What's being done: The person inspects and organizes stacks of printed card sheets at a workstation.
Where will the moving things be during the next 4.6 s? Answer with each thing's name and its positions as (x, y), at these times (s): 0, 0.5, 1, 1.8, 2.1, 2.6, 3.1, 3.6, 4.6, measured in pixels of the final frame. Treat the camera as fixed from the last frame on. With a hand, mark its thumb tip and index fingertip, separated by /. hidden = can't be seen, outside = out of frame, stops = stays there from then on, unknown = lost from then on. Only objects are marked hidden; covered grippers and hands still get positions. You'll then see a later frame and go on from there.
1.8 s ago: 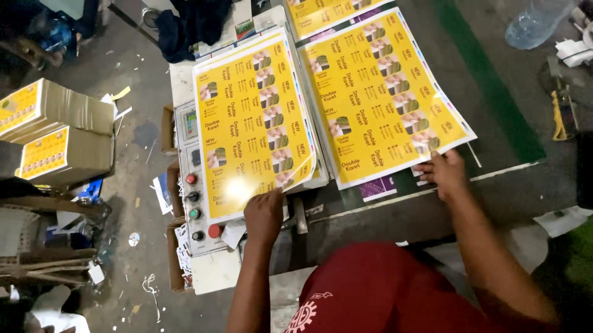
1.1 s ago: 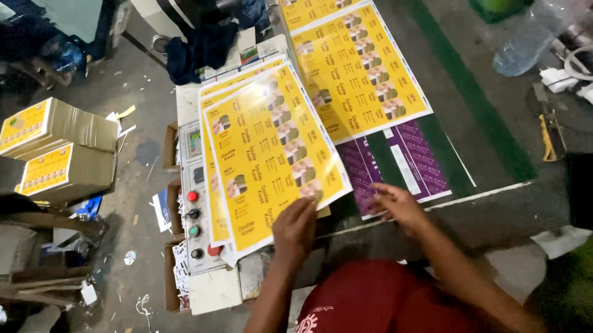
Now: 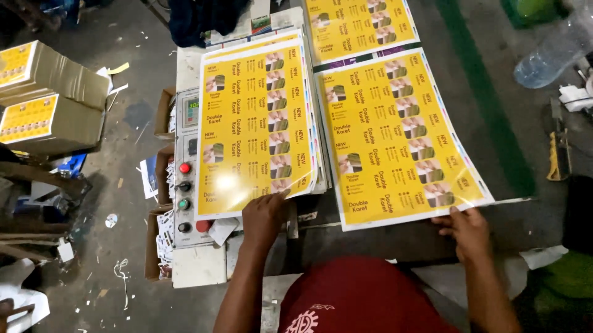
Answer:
yellow printed sheet: (398, 141) (381, 100) (332, 28) (332, 28) (332, 28) (332, 28) (332, 28) hidden hidden
yellow printed sheet: (255, 128) (244, 134) (304, 166) (403, 154) (388, 144) (374, 102) (343, 66) stops
yellow printed sheet: hidden hidden (221, 142) (221, 142) (251, 129) (241, 128) (296, 161) (372, 152) (385, 114)
yellow printed sheet: hidden hidden hidden hidden hidden hidden (214, 143) (214, 143) (246, 134)
left hand: (279, 204)/(285, 191) (258, 196)/(259, 190) (367, 228)/(369, 218) (286, 211)/(282, 193) (283, 207)/(281, 199) (250, 182)/(248, 179) (365, 227)/(364, 218) (294, 210)/(283, 184) (256, 185)/(252, 184)
right hand: (454, 208)/(450, 203) (430, 173)/(430, 163) (370, 220)/(364, 215) (479, 221)/(475, 215) (460, 212)/(457, 205) (438, 176)/(441, 166) (371, 216)/(366, 212) (456, 213)/(452, 209) (443, 184)/(444, 176)

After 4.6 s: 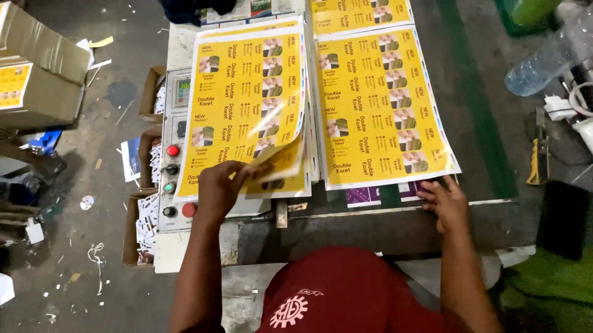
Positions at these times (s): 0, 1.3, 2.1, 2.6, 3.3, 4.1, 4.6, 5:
yellow printed sheet: (385, 106) (363, 29) (363, 29) (363, 29) hidden hidden hidden hidden
yellow printed sheet: (243, 116) (402, 149) (383, 111) outside stops
yellow printed sheet: hidden (247, 113) (243, 111) (279, 137) (384, 151) (374, 113) (379, 92) (370, 32)
yellow printed sheet: hidden hidden hidden (192, 132) (192, 132) (182, 84) (245, 148) (341, 230)
left hand: (250, 169)/(245, 168) (278, 201)/(269, 183) (247, 168)/(243, 167) (341, 214)/(339, 202) (286, 198)/(273, 177) (265, 199)/(267, 195) (241, 196)/(239, 192) (372, 252)/(371, 241)
right hand: (432, 181)/(434, 173) (467, 219)/(465, 212) (436, 176)/(433, 174) (365, 213)/(359, 201) (465, 227)/(461, 219) (438, 186)/(437, 182) (431, 163)/(427, 157) (379, 239)/(370, 224)

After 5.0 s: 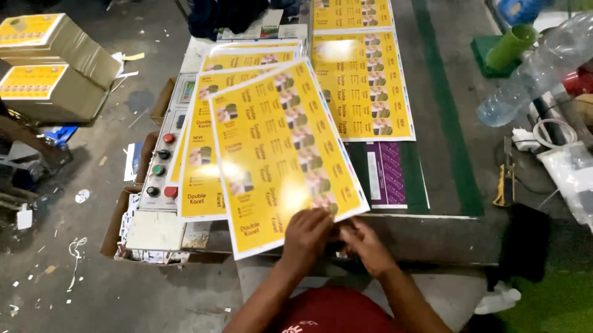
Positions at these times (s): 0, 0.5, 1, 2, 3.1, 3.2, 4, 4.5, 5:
yellow printed sheet: (283, 155) (360, 140) (363, 151) (336, 20) (336, 20) (336, 20) (336, 20) (336, 20) hidden
yellow printed sheet: (204, 148) (234, 126) (231, 123) (302, 136) (359, 144) (360, 142) (321, 33) stops
yellow printed sheet: hidden hidden hidden (222, 105) (247, 121) (248, 124) (320, 143) (369, 161) (364, 166)
left hand: (330, 230)/(330, 218) (292, 211)/(285, 188) (254, 186)/(250, 182) (340, 234)/(342, 222) (259, 185)/(256, 182) (263, 188)/(260, 185) (343, 230)/(342, 214) (256, 174)/(253, 151) (247, 147)/(247, 144)
right hand: (345, 232)/(340, 219) (415, 224)/(410, 218) (422, 234)/(418, 228) (357, 225)/(351, 220) (411, 232)/(407, 229) (408, 224)/(405, 221) (360, 223)/(355, 217) (433, 237)/(432, 231) (425, 243)/(425, 235)

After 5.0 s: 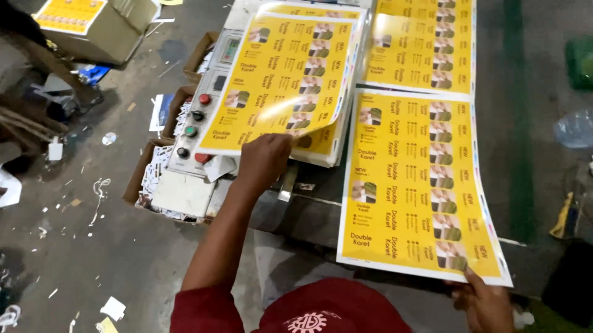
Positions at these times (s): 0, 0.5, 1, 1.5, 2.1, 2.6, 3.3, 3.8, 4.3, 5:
yellow printed sheet: (417, 180) (419, 143) (435, 51) (435, 51) (435, 51) (435, 51) hidden hidden hidden hidden
yellow printed sheet: (283, 83) (292, 122) (330, 167) (388, 176) (427, 189) (420, 151) (426, 65) stops
yellow printed sheet: hidden hidden (288, 75) (288, 75) (298, 81) (319, 122) (369, 173) (415, 180) (428, 193) (429, 144)
left hand: (290, 146)/(290, 142) (312, 192)/(310, 190) (378, 260)/(381, 245) (310, 175)/(307, 153) (287, 152)/(283, 154) (311, 188)/(308, 185) (397, 258)/(397, 249) (284, 159)/(280, 148) (281, 162)/(280, 142) (272, 156)/(269, 155)
right hand: (466, 268)/(466, 258) (451, 219)/(446, 213) (387, 257)/(377, 249) (457, 262)/(450, 255) (475, 283)/(470, 277) (451, 235)/(446, 230) (444, 272)/(437, 256) (499, 278)/(489, 264) (476, 298)/(470, 291) (452, 246)/(451, 234)

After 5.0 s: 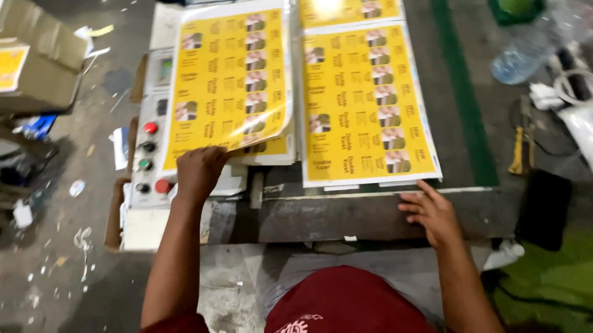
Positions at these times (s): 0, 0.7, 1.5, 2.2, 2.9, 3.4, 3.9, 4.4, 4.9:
yellow printed sheet: (366, 104) (345, 47) (345, 47) (345, 47) hidden hidden hidden hidden hidden
yellow printed sheet: (232, 85) (293, 136) (362, 143) (337, 22) (337, 22) (337, 22) (337, 22) (337, 22) hidden
yellow printed sheet: hidden (201, 87) (230, 90) (224, 106) (329, 143) (379, 143) (360, 126) (337, 21) (337, 21)
yellow printed sheet: hidden hidden hidden hidden (211, 109) (230, 88) (229, 97) (236, 123) (295, 142)
left hand: (225, 154)/(223, 154) (336, 225)/(337, 209) (246, 168)/(246, 158) (243, 171)/(244, 164) (276, 193)/(279, 181) (240, 166)/(241, 156) (238, 172)/(239, 163) (260, 194)/(263, 181) (325, 225)/(321, 207)
right hand: (418, 195)/(416, 184) (375, 201)/(371, 191) (428, 223)/(426, 215) (406, 212)/(401, 201) (409, 212)/(404, 207) (447, 230)/(441, 227) (420, 210)/(415, 207) (398, 215)/(394, 202) (373, 209)/(365, 206)

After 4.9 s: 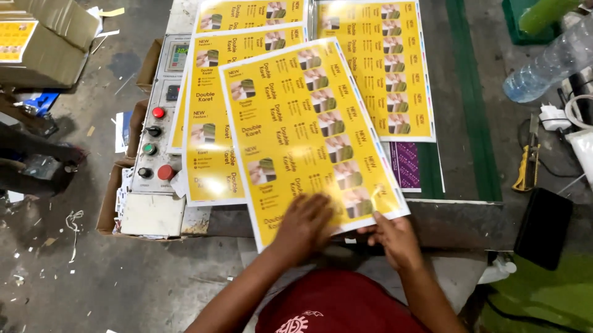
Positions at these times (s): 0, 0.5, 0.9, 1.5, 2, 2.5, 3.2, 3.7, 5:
yellow printed sheet: (310, 139) (381, 156) (389, 151) (370, 21) (370, 21) (370, 21) (370, 21) (370, 21) hidden
yellow printed sheet: (211, 120) (250, 98) (246, 91) (248, 119) (310, 152) (376, 156) (381, 148) (380, 114) (380, 114)
yellow printed sheet: hidden hidden hidden (224, 73) (224, 73) (224, 73) (249, 70) (263, 107) (394, 159)
yellow printed sheet: hidden hidden hidden hidden hidden hidden hidden (194, 81) (247, 70)
left hand: (329, 225)/(327, 207) (260, 189)/(259, 167) (236, 158)/(234, 153) (256, 190)/(257, 179) (343, 241)/(345, 223) (275, 162)/(257, 136) (250, 145)/(250, 144) (278, 191)/(279, 182) (259, 157)/(255, 145)
right hand: (377, 215)/(369, 211) (448, 240)/(442, 237) (448, 245)/(443, 241) (427, 208)/(424, 199) (372, 220)/(365, 214) (435, 232)/(432, 228) (428, 229)/(423, 224) (423, 213)/(418, 203) (454, 242)/(449, 238)

